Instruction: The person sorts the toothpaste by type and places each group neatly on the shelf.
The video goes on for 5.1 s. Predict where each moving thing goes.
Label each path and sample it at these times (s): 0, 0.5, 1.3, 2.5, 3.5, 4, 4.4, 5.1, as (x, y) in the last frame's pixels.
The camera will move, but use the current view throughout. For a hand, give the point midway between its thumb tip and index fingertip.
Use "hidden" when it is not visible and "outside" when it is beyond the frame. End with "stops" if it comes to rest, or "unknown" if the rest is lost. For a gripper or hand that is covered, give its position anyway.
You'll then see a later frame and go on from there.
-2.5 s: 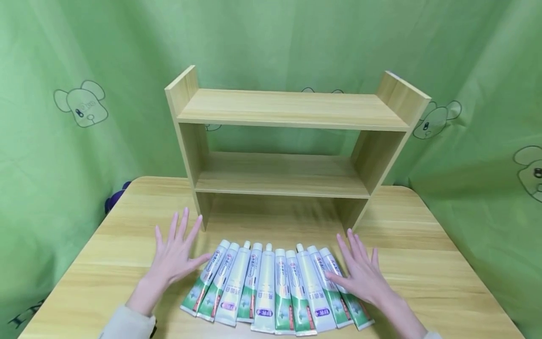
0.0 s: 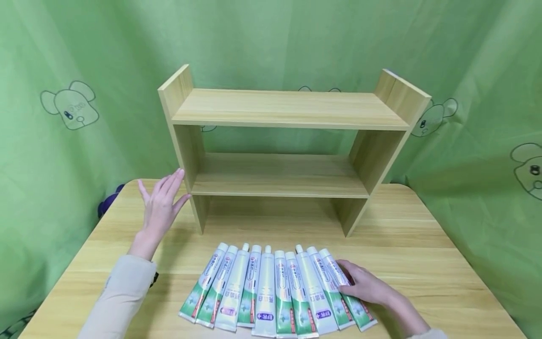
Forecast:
green and white toothpaste tube: (346, 289) (347, 287) (348, 285) (352, 276) (352, 260) (350, 250) (351, 242) (351, 236)
right hand: (346, 272) (347, 270) (351, 267) (358, 258) (358, 242) (358, 233) (358, 227) (359, 220)

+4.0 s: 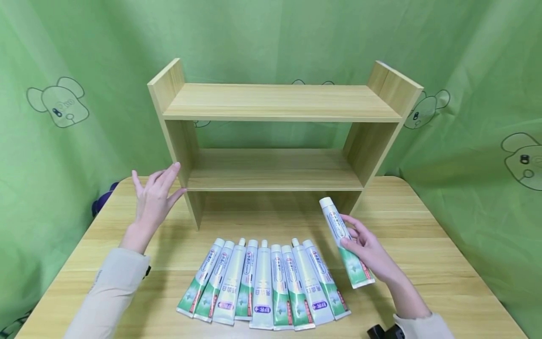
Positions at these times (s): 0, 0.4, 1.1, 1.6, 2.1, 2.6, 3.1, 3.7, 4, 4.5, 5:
green and white toothpaste tube: (345, 243) (345, 235) (346, 229) (346, 223) (343, 217) (341, 209) (340, 202) (342, 197) (341, 193) (341, 188) (343, 185)
right hand: (352, 226) (353, 220) (353, 213) (354, 208) (351, 201) (351, 193) (350, 187) (353, 183) (355, 184) (356, 191) (360, 188)

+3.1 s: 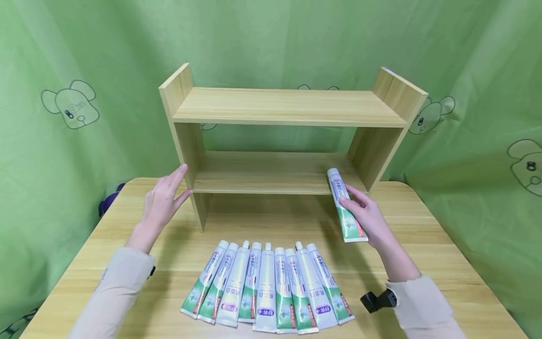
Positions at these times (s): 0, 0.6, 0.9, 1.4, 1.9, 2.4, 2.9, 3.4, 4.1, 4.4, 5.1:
green and white toothpaste tube: (345, 205) (346, 201) (346, 196) (345, 192) (347, 189) (350, 186) (352, 182) (351, 177) stops
right hand: (354, 190) (357, 187) (359, 187) (361, 195) (364, 192) (370, 195) (372, 197) (374, 193) stops

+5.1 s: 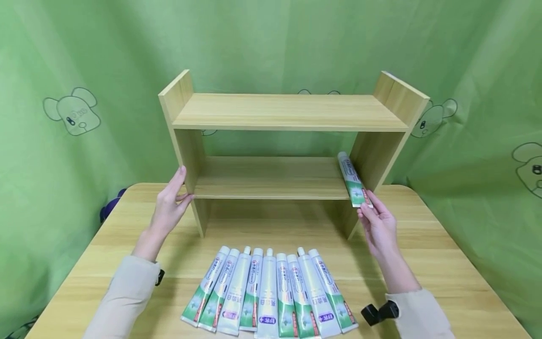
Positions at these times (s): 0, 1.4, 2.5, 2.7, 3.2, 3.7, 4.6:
right hand: (375, 196) (382, 206) (361, 245) (357, 253) (352, 266) (350, 274) (348, 281)

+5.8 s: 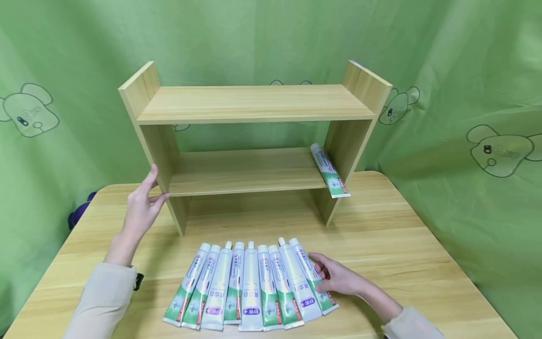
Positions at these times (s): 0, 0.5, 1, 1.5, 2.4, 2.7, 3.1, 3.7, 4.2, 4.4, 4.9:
green and white toothpaste tube: (313, 276) (313, 274) (314, 267) (312, 261) (314, 244) (320, 238) (325, 232) (322, 216) (323, 211) (323, 209) (322, 207)
right hand: (325, 270) (323, 268) (324, 260) (325, 253) (328, 239) (334, 233) (339, 228) (338, 214) (339, 209) stops

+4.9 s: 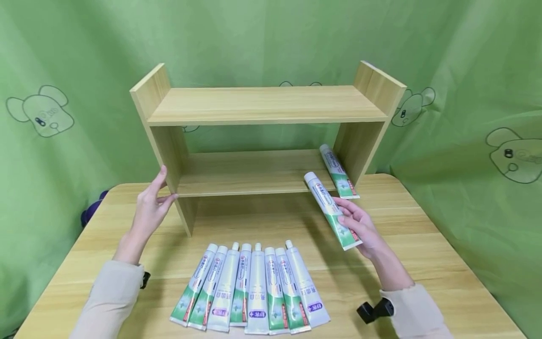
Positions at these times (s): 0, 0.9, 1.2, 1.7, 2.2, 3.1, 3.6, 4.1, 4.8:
green and white toothpaste tube: (331, 210) (324, 204) (324, 200) (321, 189) (321, 187) (319, 180) (317, 177) stops
right hand: (348, 209) (340, 203) (342, 199) (342, 200) (343, 203) (341, 199) (341, 196) stops

